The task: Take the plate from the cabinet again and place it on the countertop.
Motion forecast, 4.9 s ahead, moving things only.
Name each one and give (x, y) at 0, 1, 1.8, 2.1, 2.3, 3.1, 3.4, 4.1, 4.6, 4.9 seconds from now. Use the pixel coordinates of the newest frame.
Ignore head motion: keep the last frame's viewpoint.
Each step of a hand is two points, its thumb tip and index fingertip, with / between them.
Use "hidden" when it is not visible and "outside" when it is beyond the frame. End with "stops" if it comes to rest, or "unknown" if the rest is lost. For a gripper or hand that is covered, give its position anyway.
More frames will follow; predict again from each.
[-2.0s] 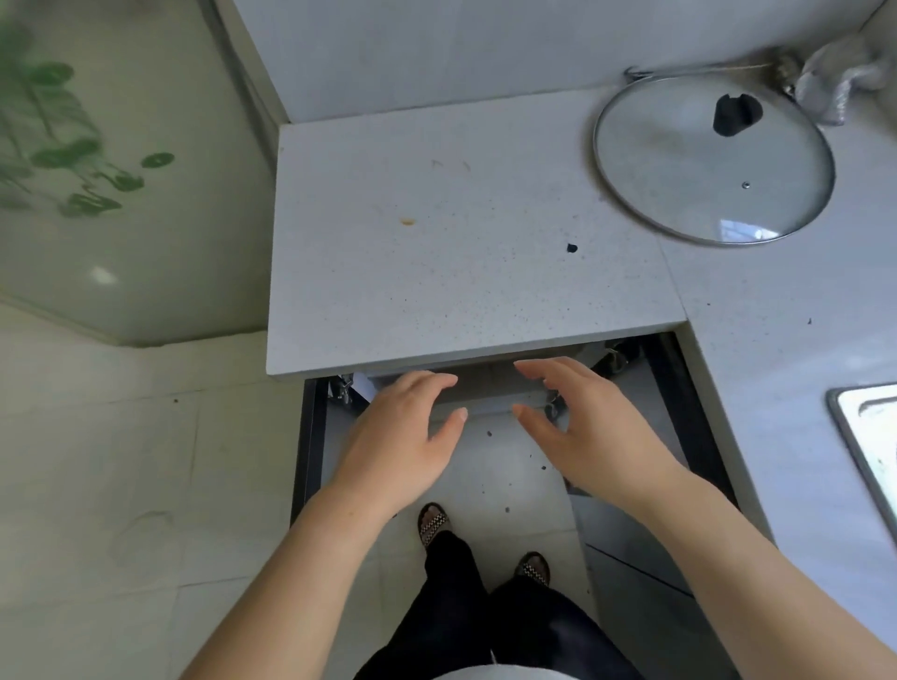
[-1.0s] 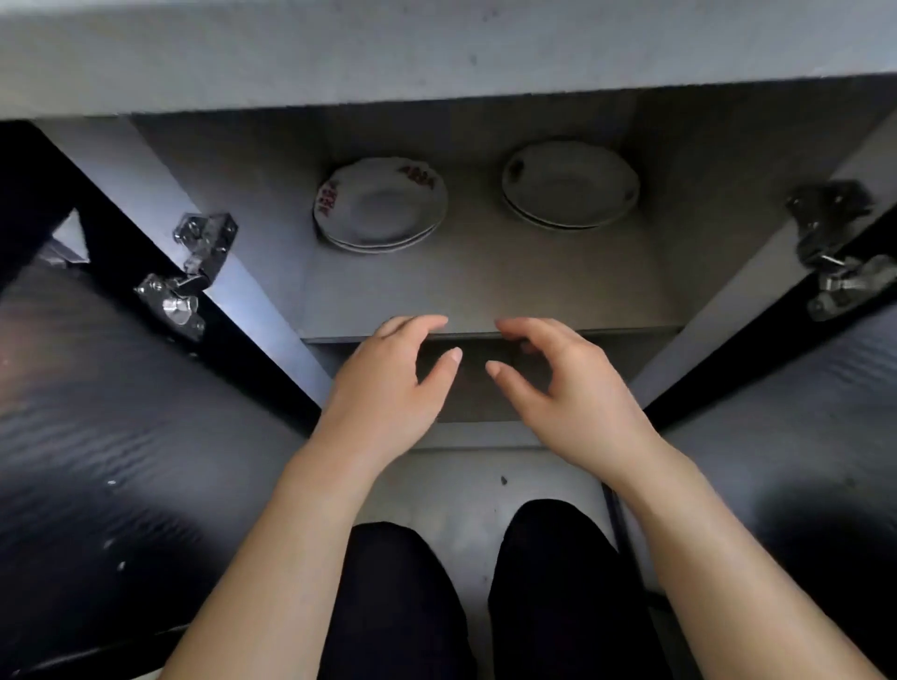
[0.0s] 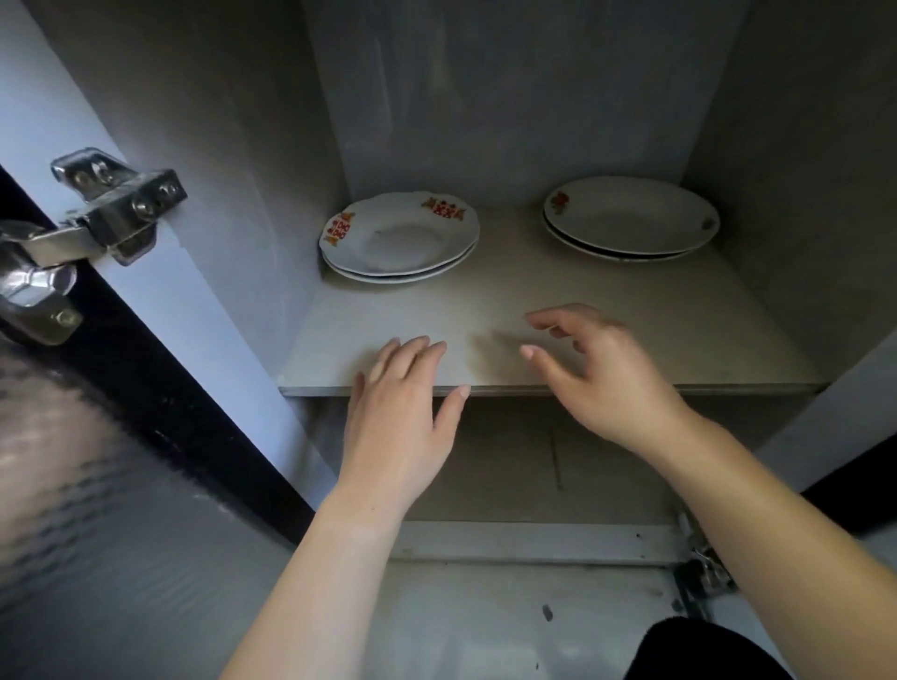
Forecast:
stack of scalloped white plates with red characters: (399, 236) (399, 237) (416, 252) (449, 280) (468, 299) (491, 319) (491, 327) (497, 343) (490, 390) (518, 435)
left hand: (461, 381)/(442, 336) (422, 383)/(423, 352) (423, 381)/(423, 353) (401, 364)/(393, 343) (404, 353)/(384, 331) (423, 347)/(423, 314) (423, 358)/(401, 318) (423, 363)/(420, 326) (406, 413)/(403, 367) (414, 465)/(414, 410)
right hand: (524, 348)/(522, 316) (432, 283)/(425, 265) (454, 299)/(445, 286) (494, 336)/(483, 316) (517, 361)/(504, 339) (565, 311)/(582, 279) (569, 322)/(587, 283) (572, 332)/(580, 292) (576, 379)/(585, 328) (619, 429)/(641, 370)

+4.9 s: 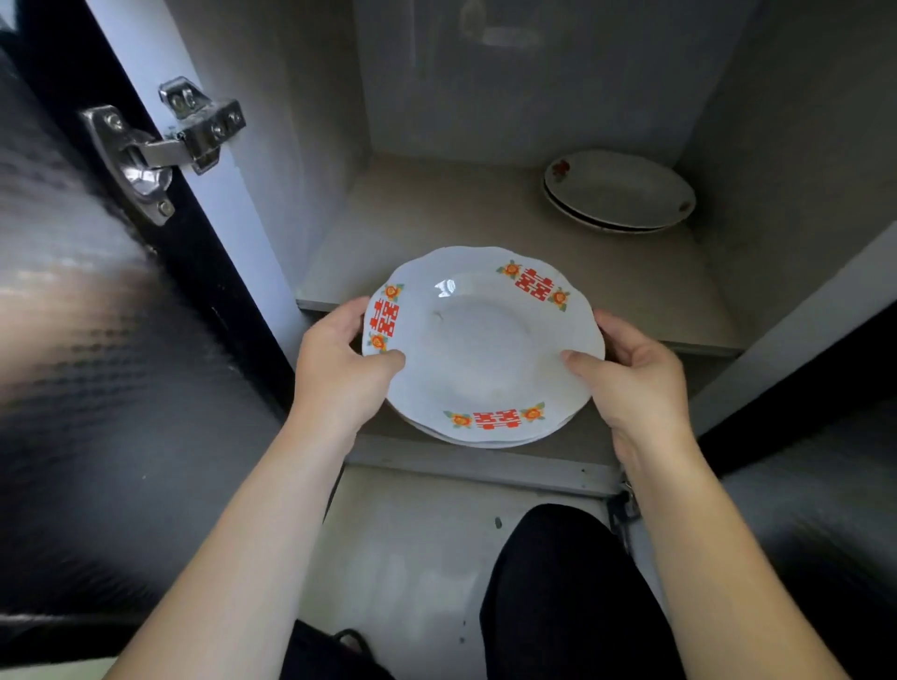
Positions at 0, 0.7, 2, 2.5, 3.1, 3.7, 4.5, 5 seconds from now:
left hand: (403, 357)/(408, 311) (379, 385)/(389, 301) unknown
right hand: (561, 353)/(581, 307) (588, 389)/(598, 323) unknown

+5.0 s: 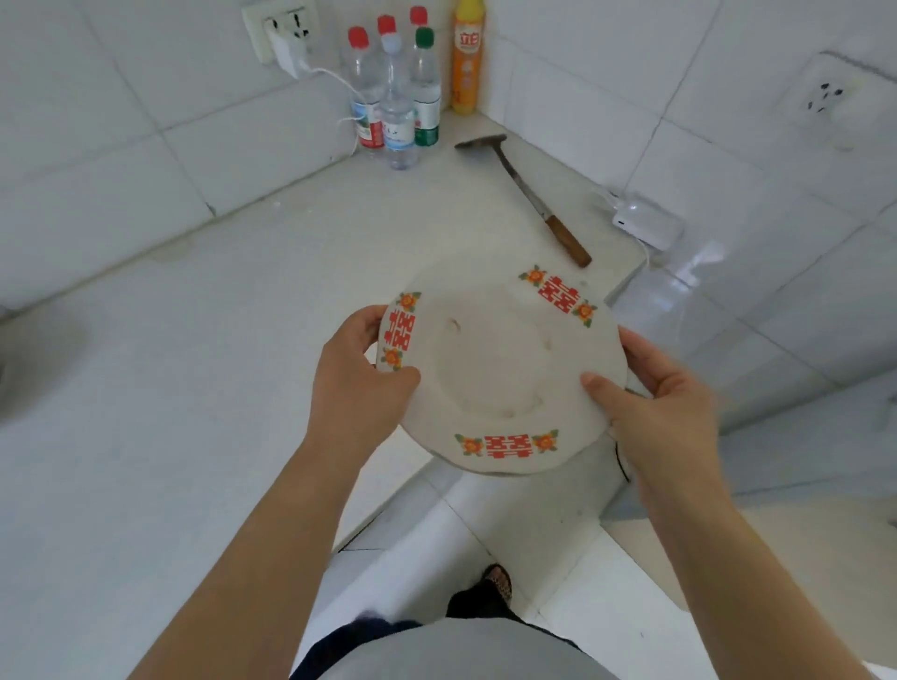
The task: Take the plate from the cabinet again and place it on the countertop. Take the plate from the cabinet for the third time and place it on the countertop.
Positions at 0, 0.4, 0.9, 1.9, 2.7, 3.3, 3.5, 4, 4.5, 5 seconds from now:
stack of scalloped white plates with red characters: (502, 363) (287, 332) (69, 340) outside outside outside outside stops
left hand: (416, 370)/(411, 314) (188, 367)/(153, 311) outside outside outside outside outside outside outside outside
right hand: (586, 373)/(612, 322) (356, 324)/(347, 266) (123, 307)/(62, 264) outside outside outside outside (90, 400)/(88, 389) (88, 593)/(70, 591) outside

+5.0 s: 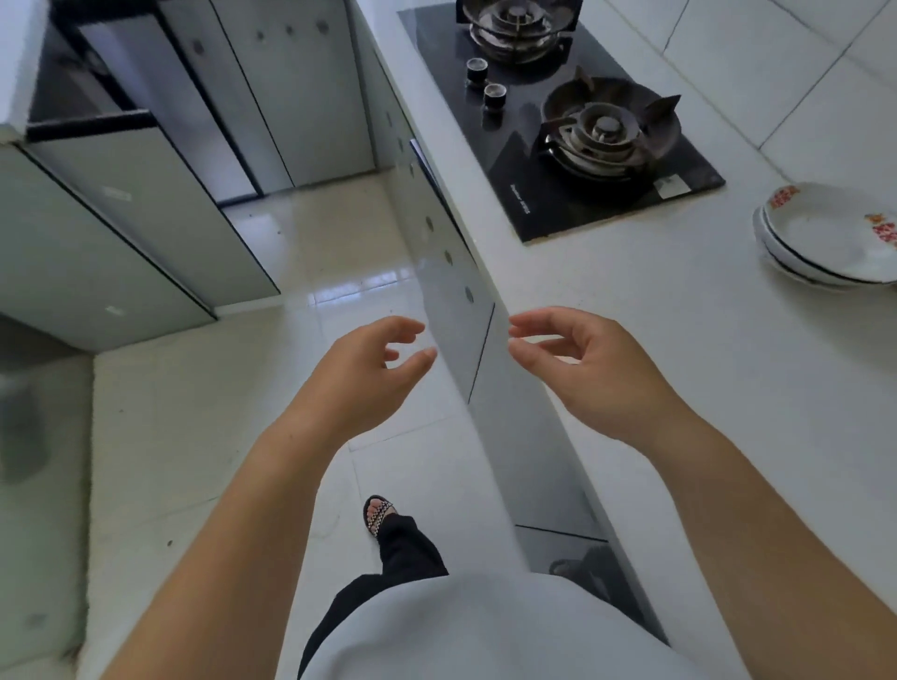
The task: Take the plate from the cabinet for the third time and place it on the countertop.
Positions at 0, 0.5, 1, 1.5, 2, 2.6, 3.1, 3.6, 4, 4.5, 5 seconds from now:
left hand: (434, 343)/(429, 322) (161, 270)/(163, 254) (151, 167)/(149, 163) outside outside outside outside outside outside (70, 44)/(56, 51) (107, 132)/(95, 136)
right hand: (507, 338)/(505, 317) (221, 256)/(234, 236) (184, 155)/(186, 145) outside outside outside outside outside outside (77, 34)/(65, 42) (118, 122)/(107, 126)

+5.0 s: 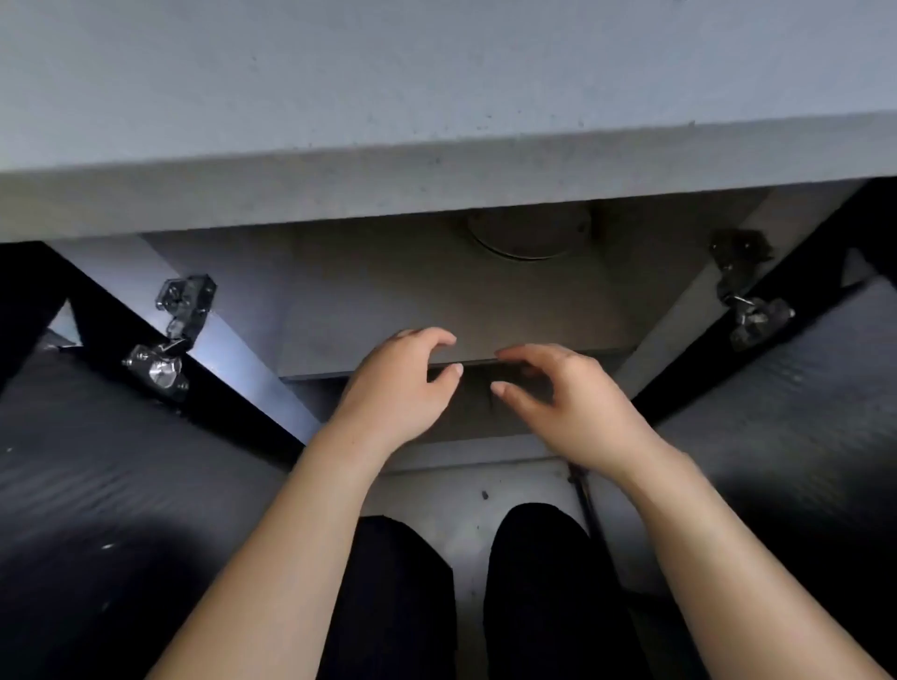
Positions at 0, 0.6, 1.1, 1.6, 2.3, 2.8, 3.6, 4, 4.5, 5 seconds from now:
stack of round white plates with orange fruit motif: (530, 226) (530, 226) (530, 226) (526, 227) (526, 261) (527, 301) (524, 306) (501, 319) (501, 318) (494, 335)
left hand: (458, 359)/(456, 330) (447, 326)/(440, 303) (451, 329)/(443, 300) (452, 327)/(443, 299) (451, 326)/(443, 298) (442, 311)/(435, 290) (473, 310)/(459, 277) (453, 329)/(436, 296) (454, 328)/(441, 291) (446, 344)/(427, 302)
right hand: (492, 384)/(492, 353) (512, 341)/(516, 322) (518, 269)/(523, 241) (526, 263)/(524, 248) (531, 301)/(528, 294) (535, 348)/(539, 330) (535, 358)/(532, 345) (537, 371)/(545, 319) (549, 305)/(564, 281) (543, 324)/(549, 302)

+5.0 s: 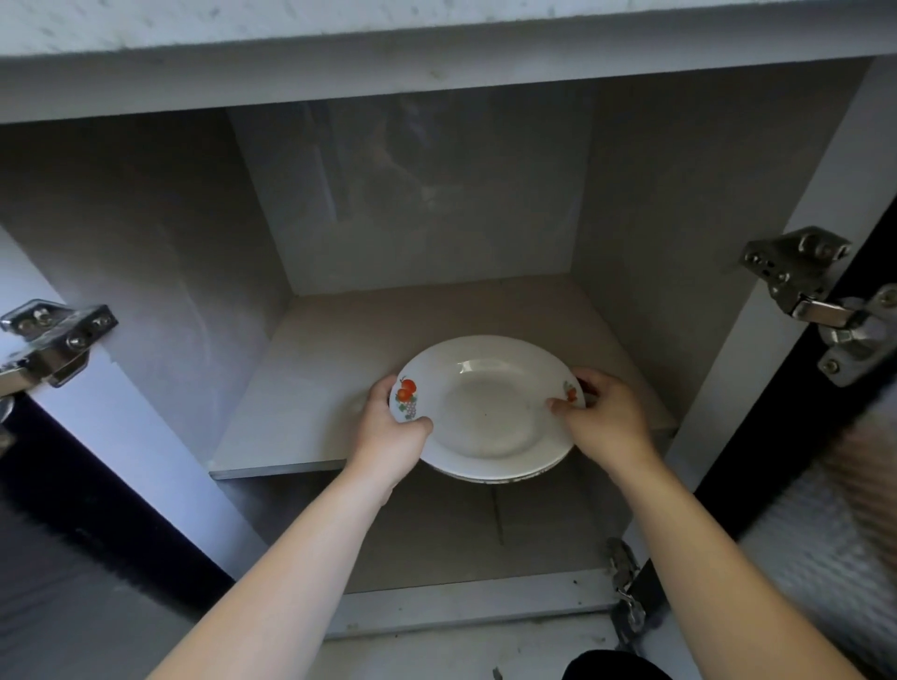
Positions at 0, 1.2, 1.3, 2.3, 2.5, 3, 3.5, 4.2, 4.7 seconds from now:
stack of round white plates with orange fruit motif: (486, 408) (432, 506) (410, 518) hidden hidden hidden hidden hidden hidden
left hand: (427, 424)/(405, 374) (314, 586)/(308, 469) (260, 634)/(266, 478) unknown
right hand: (549, 398)/(555, 371) (556, 508)/(554, 433) (565, 520)/(558, 431) unknown

